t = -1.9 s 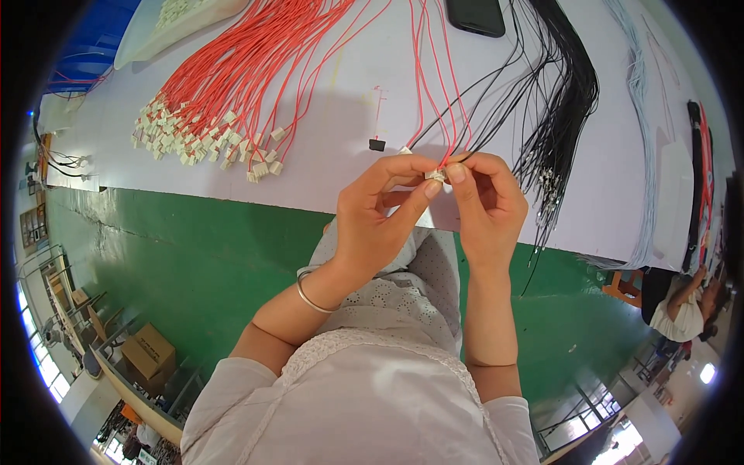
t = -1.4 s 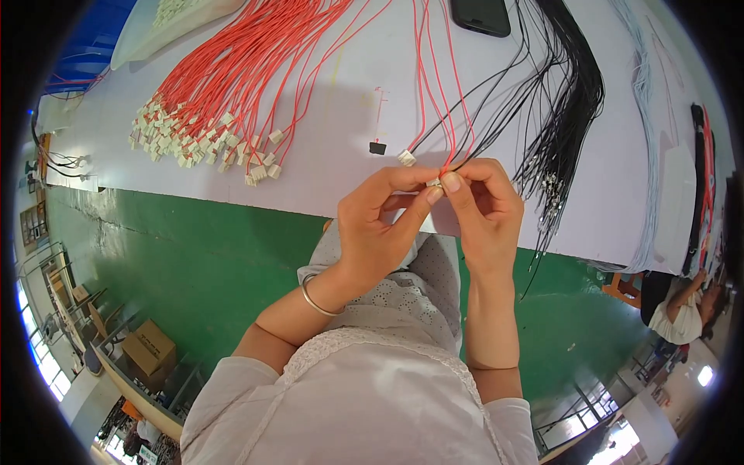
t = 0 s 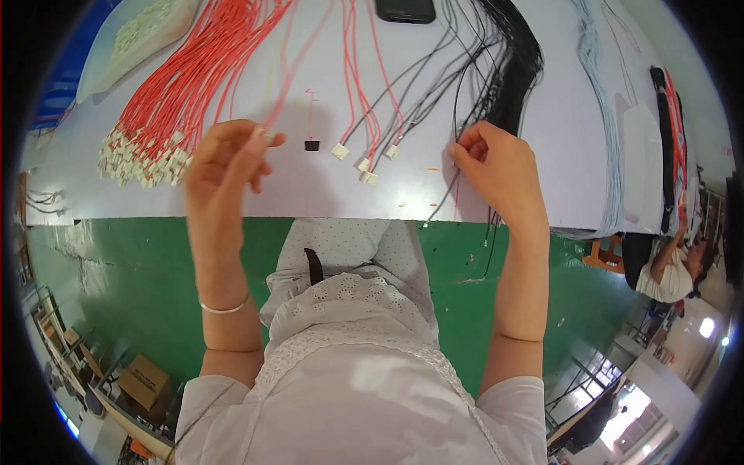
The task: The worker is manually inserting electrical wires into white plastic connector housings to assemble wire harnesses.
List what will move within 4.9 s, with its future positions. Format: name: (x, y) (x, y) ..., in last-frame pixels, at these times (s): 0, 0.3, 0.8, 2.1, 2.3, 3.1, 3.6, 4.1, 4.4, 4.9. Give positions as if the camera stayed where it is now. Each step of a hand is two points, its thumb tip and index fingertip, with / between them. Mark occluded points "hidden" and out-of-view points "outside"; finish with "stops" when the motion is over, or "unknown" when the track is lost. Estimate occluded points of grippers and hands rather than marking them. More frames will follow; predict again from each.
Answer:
red wire with white connector: (295, 65) (289, 69) (274, 62) (341, 65) (342, 69) (346, 70) (353, 76) (350, 79) (343, 81) (354, 81)
black wire with metal terminal: hidden hidden hidden (467, 72) (468, 79) (434, 73) (424, 74) (427, 74) (425, 81) hidden
red wire with white connector: hidden (305, 64) (289, 70) (277, 78) stops
left hand: (255, 141)/(254, 134) (277, 157)/(267, 145) (253, 143)/(242, 143) (377, 153)/(376, 146) (377, 155)/(378, 147) (370, 155)/(378, 144) (372, 158)/(378, 145) (370, 157)/(375, 141) (368, 157)/(370, 143) (264, 179)/(254, 159)
right hand: (459, 148)/(470, 149) (431, 107)/(448, 109) (436, 116)/(457, 128) (454, 119)/(466, 132) (452, 121)/(464, 135) (402, 120)/(399, 123) (396, 127)/(392, 125) (389, 133)/(392, 140) (380, 141)/(384, 145) (462, 128)/(456, 133)

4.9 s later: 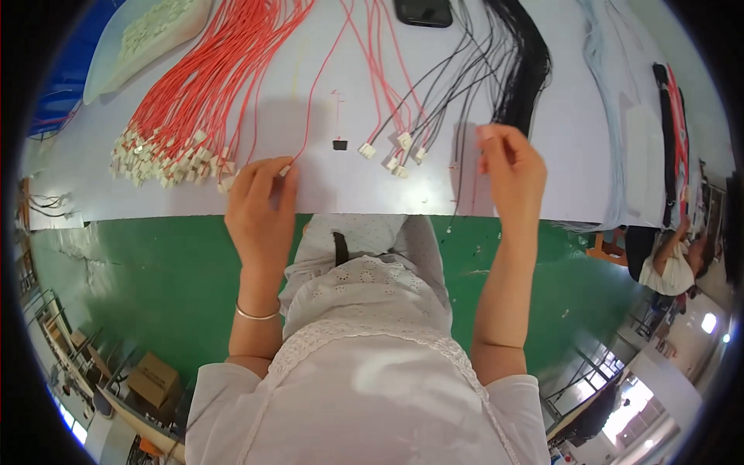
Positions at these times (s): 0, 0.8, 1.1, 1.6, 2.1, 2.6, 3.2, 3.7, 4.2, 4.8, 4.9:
red wire with white connector: (315, 81) (400, 83) (400, 83) (402, 81) (405, 90) (408, 97) (407, 91) (405, 89) (402, 88) (406, 79) (405, 80)
black wire with metal terminal: hidden (486, 91) (484, 95) (489, 92) (470, 95) (470, 98) (471, 92) (469, 90) (460, 88) (469, 78) (461, 80)
left hand: (296, 175)/(287, 156) (412, 181)/(416, 157) (414, 179)/(419, 156) (417, 180)/(423, 159) (418, 177)/(423, 158) (420, 178)/(424, 157) (421, 175)/(423, 155) (417, 165)/(416, 145) stops
right hand: (485, 133)/(478, 137) (452, 144)/(461, 148) (450, 149)/(463, 156) (458, 146)/(471, 148) (465, 147)/(454, 146) (450, 148)/(438, 144) (448, 146)/(438, 148) (440, 149)/(435, 152) (427, 152)/(428, 155) (433, 139)/(431, 148) (433, 141)/(431, 151)

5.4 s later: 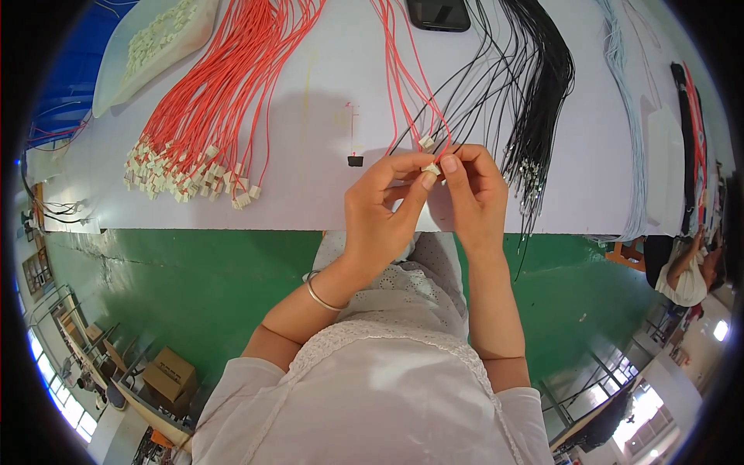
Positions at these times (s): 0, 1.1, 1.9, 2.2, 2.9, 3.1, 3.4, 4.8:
red wire with white connector: (422, 93) (407, 66) hidden hidden hidden hidden hidden hidden
red wire with white connector: hidden (269, 110) (372, 97) (373, 97) (379, 89) (371, 98) (380, 92) (337, 113)
black wire with metal terminal: hidden hidden (489, 154) (480, 150) (492, 116) (494, 120) (496, 115) (416, 120)
left hand: (429, 176)/(429, 160) (268, 196)/(258, 186) (408, 183)/(407, 176) (401, 179)/(397, 169) (410, 184)/(414, 166) (412, 185)/(416, 170) (413, 187)/(417, 171) (264, 203)/(256, 194)
right hand: (447, 158)/(445, 161) (516, 163)/(510, 161) (487, 237)/(497, 237) (471, 240)/(477, 239) (435, 167)/(435, 158) (434, 171)/(433, 162) (441, 168)/(441, 163) (524, 177)/(525, 173)

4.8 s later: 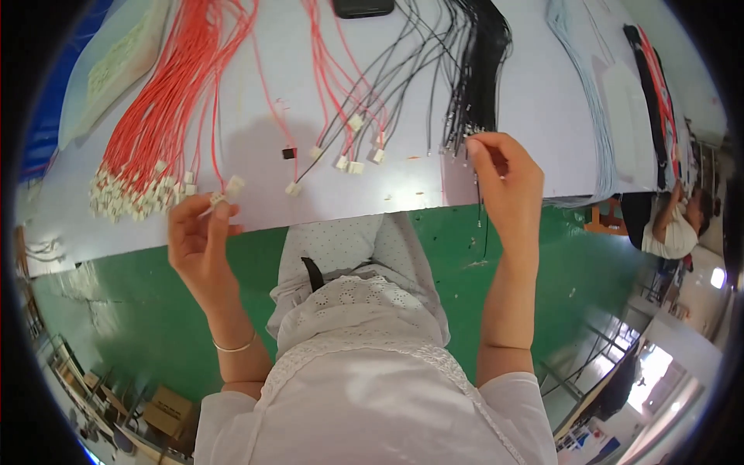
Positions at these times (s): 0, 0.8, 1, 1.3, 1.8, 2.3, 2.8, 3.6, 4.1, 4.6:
red wire with white connector: (215, 116) (305, 100) (310, 102) (312, 102) (317, 101) (314, 91) hidden hidden hidden hidden
black wire with metal terminal: (465, 81) (390, 73) (386, 73) (387, 71) (377, 77) (388, 76) hidden hidden hidden hidden
red wire with white connector: (220, 116) (295, 89) (294, 89) (293, 88) (296, 87) (293, 71) (299, 88) (343, 93) (354, 92) (357, 98)
black wire with metal terminal: hidden hidden hidden hidden hidden hidden hidden (467, 62) (449, 86) (448, 87)
left hand: (218, 203)/(209, 195) (351, 181)/(342, 163) (352, 184)/(345, 162) (355, 185)/(348, 162) (356, 184)/(344, 161) (331, 158)/(323, 137) (337, 187)/(346, 168) (401, 175)/(404, 157) (404, 173)/(405, 152) (407, 178)/(407, 154)
right hand: (477, 144)/(477, 141) (376, 140)/(381, 135) (368, 142)/(371, 137) (368, 145)/(373, 141) (362, 157)/(368, 154) (374, 156)/(377, 154) (388, 163)/(391, 157) (465, 110)/(472, 127) (426, 144)/(432, 147) (417, 153)/(428, 155)

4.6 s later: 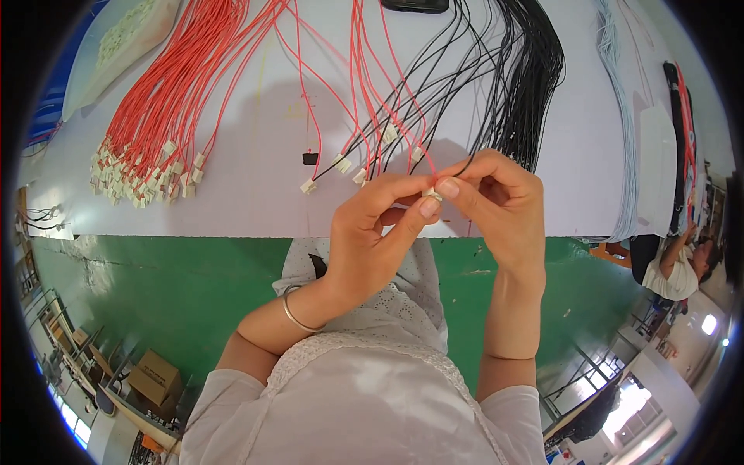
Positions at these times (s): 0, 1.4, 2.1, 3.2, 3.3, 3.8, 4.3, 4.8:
red wire with white connector: (384, 107) (398, 105) (391, 80) (381, 101) (381, 101) hidden hidden hidden
black wire with metal terminal: (492, 110) (494, 114) (487, 82) hidden hidden hidden hidden hidden
red wire with white connector: hidden hidden hidden (283, 63) (280, 71) (269, 86) (331, 89) (331, 89)
black wire with metal terminal: hidden hidden hidden (507, 105) (493, 105) (491, 105) (449, 88) (438, 81)
red wire with white connector: hidden hidden hidden (267, 63) (272, 73) (242, 89) (231, 114) (231, 114)
left hand: (429, 208)/(433, 180) (427, 204)/(428, 182) (420, 198)/(421, 177) (258, 149)/(257, 136) (262, 159)/(255, 151) (257, 170)/(255, 157) (362, 188)/(370, 164) (366, 189)/(371, 167)
right hand: (445, 182)/(457, 186) (453, 177)/(454, 180) (463, 171)/(460, 180) (495, 161)/(504, 164) (481, 162)/(498, 169) (480, 168)/(469, 161) (402, 146)/(402, 128) (397, 145)/(395, 126)

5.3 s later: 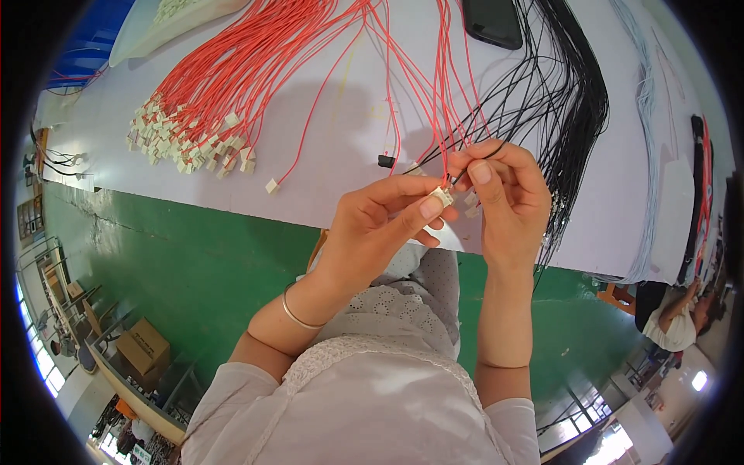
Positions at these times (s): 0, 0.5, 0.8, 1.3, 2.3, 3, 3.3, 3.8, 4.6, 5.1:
black wire with metal terminal: (523, 114) (519, 117) (529, 129) (523, 131) (521, 127) (520, 127) (518, 127) (519, 132) (515, 135) (510, 125)
left hand: (436, 201)/(446, 187) (433, 201)/(446, 186) (436, 206)/(443, 182) (436, 206)/(441, 181) (432, 205)/(435, 177) (429, 201)/(430, 179) (426, 197)/(431, 180) (422, 201)/(426, 183) (410, 200)/(420, 183) (398, 197)/(409, 184)
right hand: (477, 166)/(472, 149) (476, 173)/(469, 158) (471, 180)/(468, 174) (457, 187)/(460, 182) (450, 186)/(449, 188) (450, 186)/(449, 183) (446, 182)/(446, 181) (445, 184)/(445, 183) (456, 198)/(457, 194) (450, 195)/(441, 182)

